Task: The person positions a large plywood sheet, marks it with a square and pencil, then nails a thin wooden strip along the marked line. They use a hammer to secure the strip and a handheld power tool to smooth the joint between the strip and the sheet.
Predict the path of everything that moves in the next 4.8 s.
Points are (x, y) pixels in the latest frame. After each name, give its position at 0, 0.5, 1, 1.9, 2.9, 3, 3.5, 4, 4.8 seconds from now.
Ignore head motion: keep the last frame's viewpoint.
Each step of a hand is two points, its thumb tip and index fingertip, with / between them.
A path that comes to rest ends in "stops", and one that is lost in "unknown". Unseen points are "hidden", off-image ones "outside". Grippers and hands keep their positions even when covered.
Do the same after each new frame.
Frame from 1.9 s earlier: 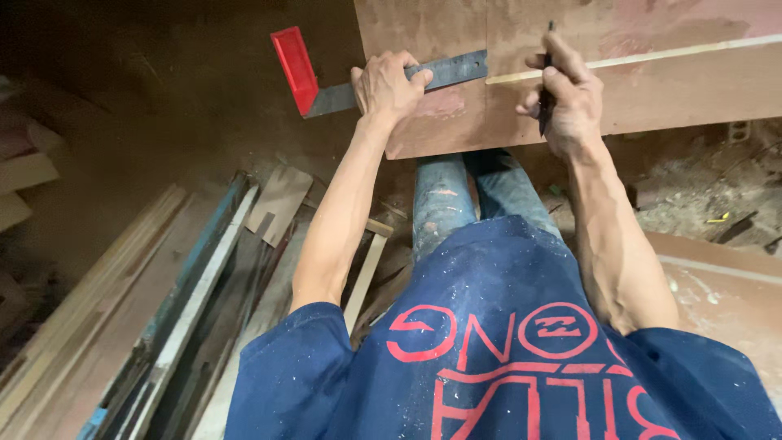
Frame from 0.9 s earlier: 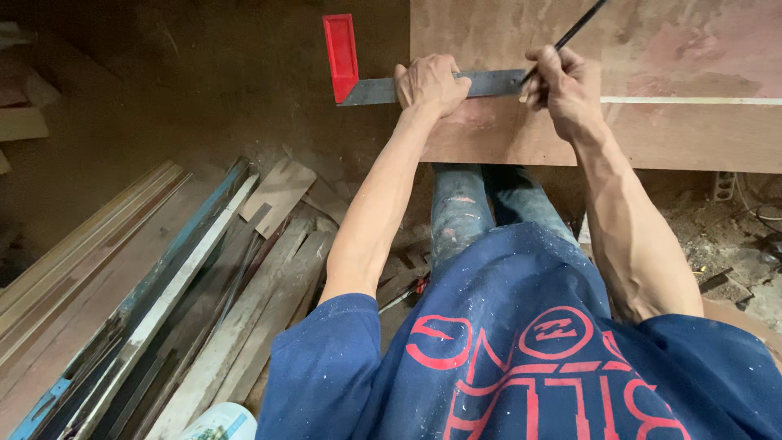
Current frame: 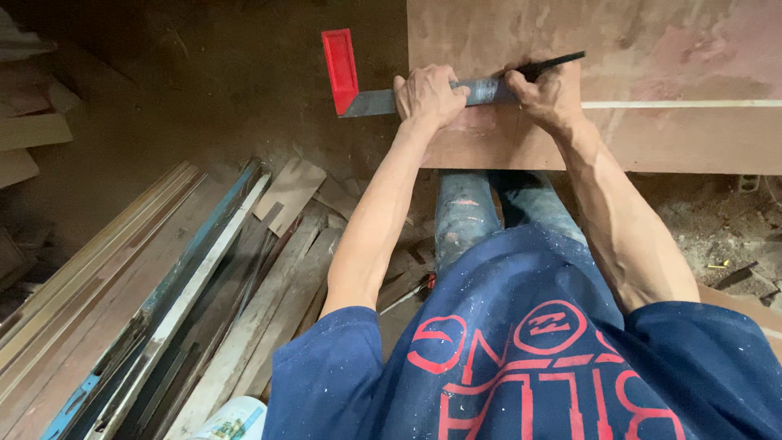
steel try square with red handle: (401, 100) (401, 101) (391, 61) outside outside outside outside outside outside
black pencil: (544, 65) (545, 64) outside outside outside outside outside outside outside
left hand: (466, 91)/(452, 84) (466, 92)/(452, 86) (456, 38)/(441, 34) outside outside outside outside outside (568, 115)/(584, 97)
right hand: (511, 72)/(511, 69) (510, 71)/(513, 70) outside outside outside outside outside outside (776, 28)/outside

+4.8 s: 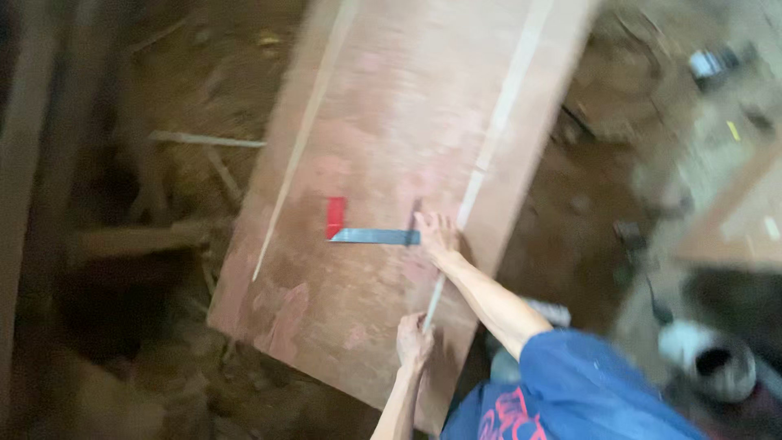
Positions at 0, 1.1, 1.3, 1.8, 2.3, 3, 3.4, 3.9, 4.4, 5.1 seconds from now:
left hand: (430, 327)/(424, 315) (476, 369)/(471, 354) (523, 388)/(517, 372) (590, 381)/(583, 365) (556, 353)/(539, 348) (647, 166)/(634, 170) outside outside outside outside
right hand: (422, 230)/(424, 211) (528, 381)/(530, 377) (574, 390)/(578, 381) outside (672, 409)/(672, 398) (746, 160)/(734, 165) outside outside outside outside

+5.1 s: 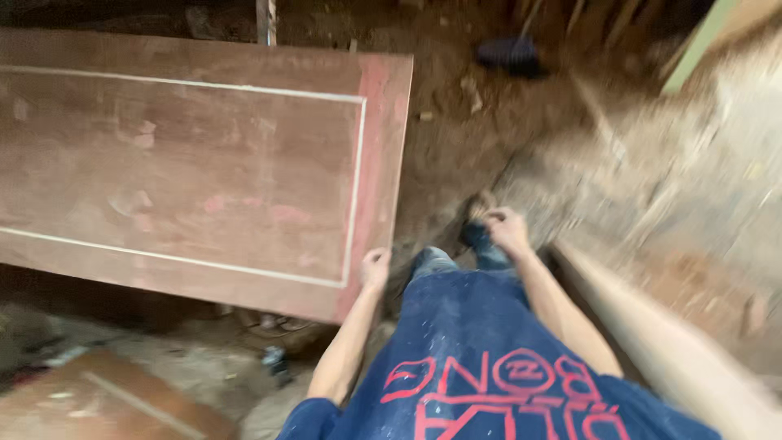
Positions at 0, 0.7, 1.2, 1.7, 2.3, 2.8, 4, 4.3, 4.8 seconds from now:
thin wooden strip: hidden hidden outside outside (266, 181) (288, 307) outside outside (26, 217)
left hand: (390, 249)/(387, 248) (383, 82)/(377, 85) outside outside (359, 155)/(360, 153) (393, 314)/(389, 300) outside outside/(160, 439) (71, 352)/(88, 338)
right hand: (491, 220)/(488, 214) (460, 20)/(459, 19) outside outside (390, 138)/(382, 146) (392, 284)/(393, 289) outside outside (64, 284)/(81, 270)

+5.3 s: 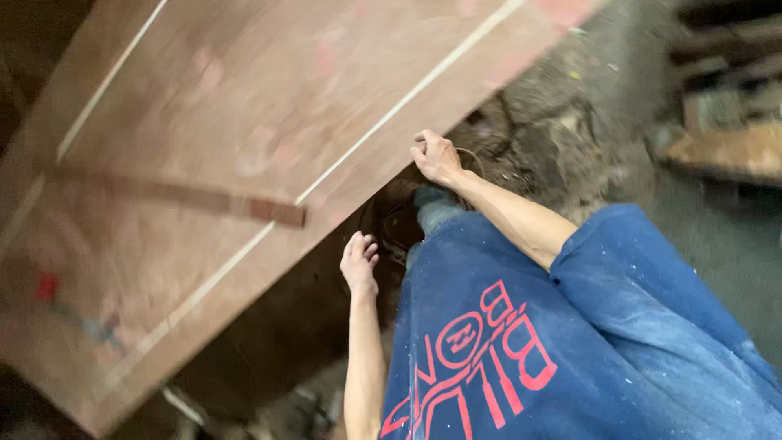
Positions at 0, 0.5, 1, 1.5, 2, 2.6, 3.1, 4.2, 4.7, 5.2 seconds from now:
left hand: (359, 238)/(361, 232) (474, 182)/(472, 180) outside/(598, 1) outside outside outside outside outside (62, 14)/(81, 21) outside/(5, 168)
right hand: (415, 147)/(419, 138) (526, 142)/(544, 118) outside outside outside outside outside outside outside outside

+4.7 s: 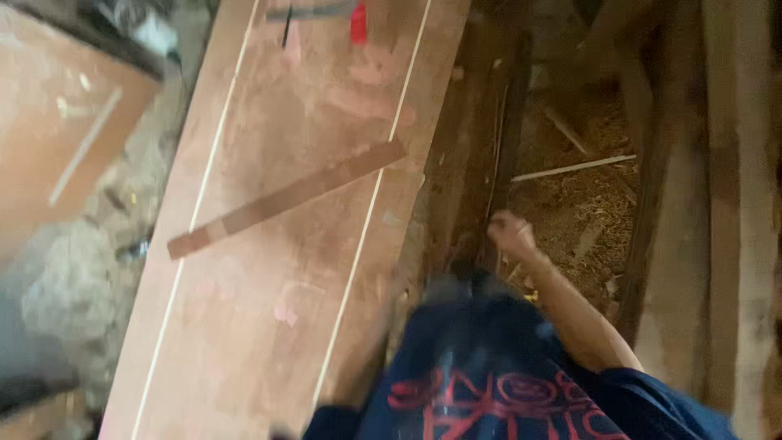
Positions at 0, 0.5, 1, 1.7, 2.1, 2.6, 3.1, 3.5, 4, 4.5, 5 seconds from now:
left hand: (404, 265)/(401, 265) (431, 91)/(427, 93) outside outside outside outside outside outside outside (164, 77)/(182, 88) (197, 159)/(210, 160)
right hand: (486, 228)/(492, 216) (531, 70)/(534, 72) outside outside outside outside outside outside outside (182, 66)/(187, 74) (216, 185)/(221, 192)

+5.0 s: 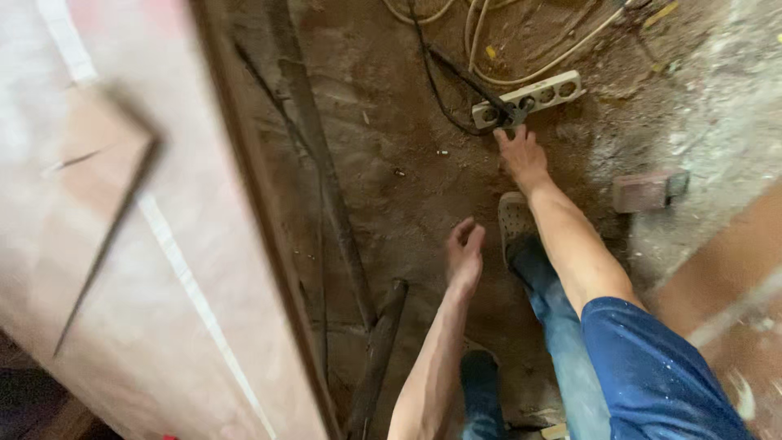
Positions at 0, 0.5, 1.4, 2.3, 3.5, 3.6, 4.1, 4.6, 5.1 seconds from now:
steel try square with red handle: outside outside outside outside outside outside outside outside (242, 434)
thin wooden strip: (92, 208) (92, 208) (111, 244) outside outside outside outside outside outside
claw hammer with black handle: (479, 88) (484, 262) (273, 384) outside outside outside outside outside outside
left hand: (479, 230)/(469, 221) (487, 252)/(470, 239) (42, 253)/(76, 306) outside outside outside outside outside outside
right hand: (507, 147)/(503, 131) (488, 236)/(487, 248) (219, 349)/(246, 320) outside outside outside outside outside outside/(216, 437)

